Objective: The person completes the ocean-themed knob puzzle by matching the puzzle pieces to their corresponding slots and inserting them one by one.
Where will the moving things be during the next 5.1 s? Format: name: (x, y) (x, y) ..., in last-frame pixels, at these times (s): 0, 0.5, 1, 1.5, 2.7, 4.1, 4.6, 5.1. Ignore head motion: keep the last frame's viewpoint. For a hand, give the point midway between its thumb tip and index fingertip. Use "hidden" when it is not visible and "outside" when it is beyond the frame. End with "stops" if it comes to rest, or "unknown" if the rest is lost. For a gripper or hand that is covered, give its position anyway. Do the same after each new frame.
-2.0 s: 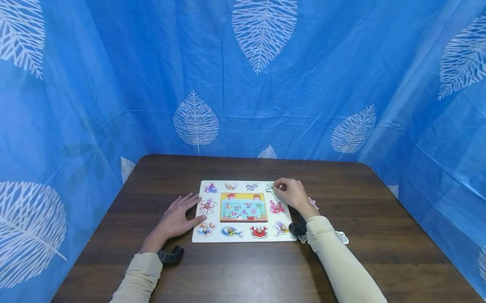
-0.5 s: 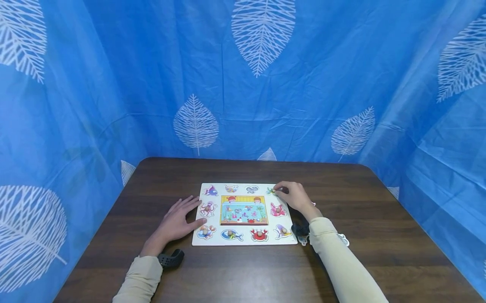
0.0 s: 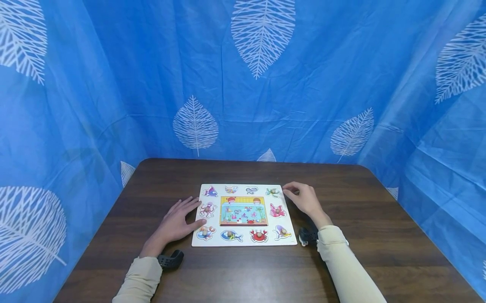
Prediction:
gray sea animal puzzle piece: (340, 241) (340, 241) (340, 241) (340, 241) (340, 241) (332, 238) (323, 224) (303, 209)
right hand: (286, 190) (298, 187) (308, 192) (321, 202) (341, 236) (336, 237) (327, 225) (308, 212)

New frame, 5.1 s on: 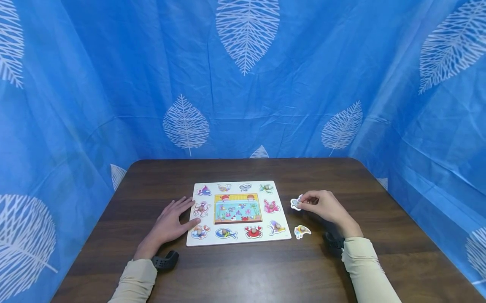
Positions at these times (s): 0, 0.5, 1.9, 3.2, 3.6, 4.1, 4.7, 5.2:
gray sea animal puzzle piece: (297, 204) (279, 196) (252, 189) (245, 187) stops
right hand: (301, 206) (282, 197) (255, 189) (246, 186) (246, 186) (246, 186) (256, 184) (269, 185)

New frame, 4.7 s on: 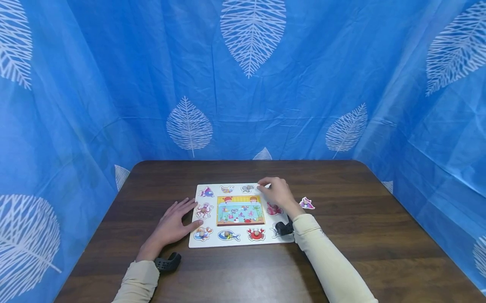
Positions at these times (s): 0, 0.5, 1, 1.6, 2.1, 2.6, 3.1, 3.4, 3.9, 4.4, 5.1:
purple fish puzzle piece: (306, 204) (306, 204) (306, 204) (306, 204) (305, 204) (305, 204) (301, 202) (295, 199) (281, 196) (261, 195) (239, 193)
right hand: (260, 186) (272, 188) (287, 191) (302, 194) (308, 200) (308, 203) (304, 202) (298, 199) (282, 195) (263, 194) (240, 192)

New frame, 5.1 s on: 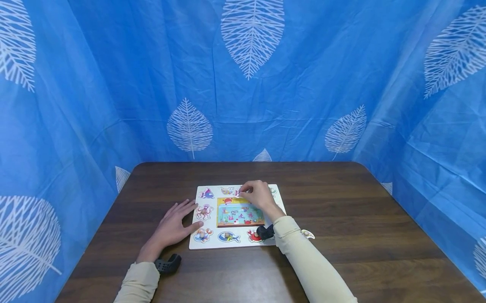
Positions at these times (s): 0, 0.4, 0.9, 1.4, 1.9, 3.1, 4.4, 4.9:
purple fish puzzle piece: (238, 194) (230, 195) (220, 196) (213, 194) (208, 193) stops
right hand: (240, 193) (233, 194) (222, 195) (216, 194) (212, 194) (206, 192) (210, 189) (229, 192)

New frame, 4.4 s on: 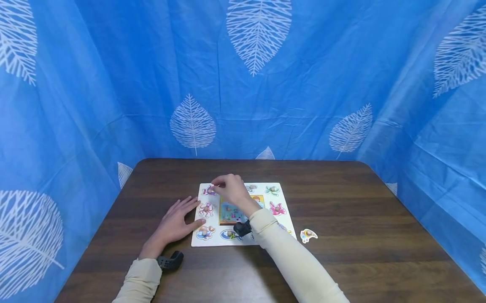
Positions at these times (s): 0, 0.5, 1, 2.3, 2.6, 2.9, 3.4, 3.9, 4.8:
orange shrimp puzzle piece: (308, 235) (308, 235) (308, 235) (308, 235) (308, 235) (308, 234) (308, 231) (310, 228) (295, 214)
right hand: (213, 187) (232, 190) (250, 198) (294, 222) (300, 229) (306, 232) (309, 231) (308, 227) (299, 217)

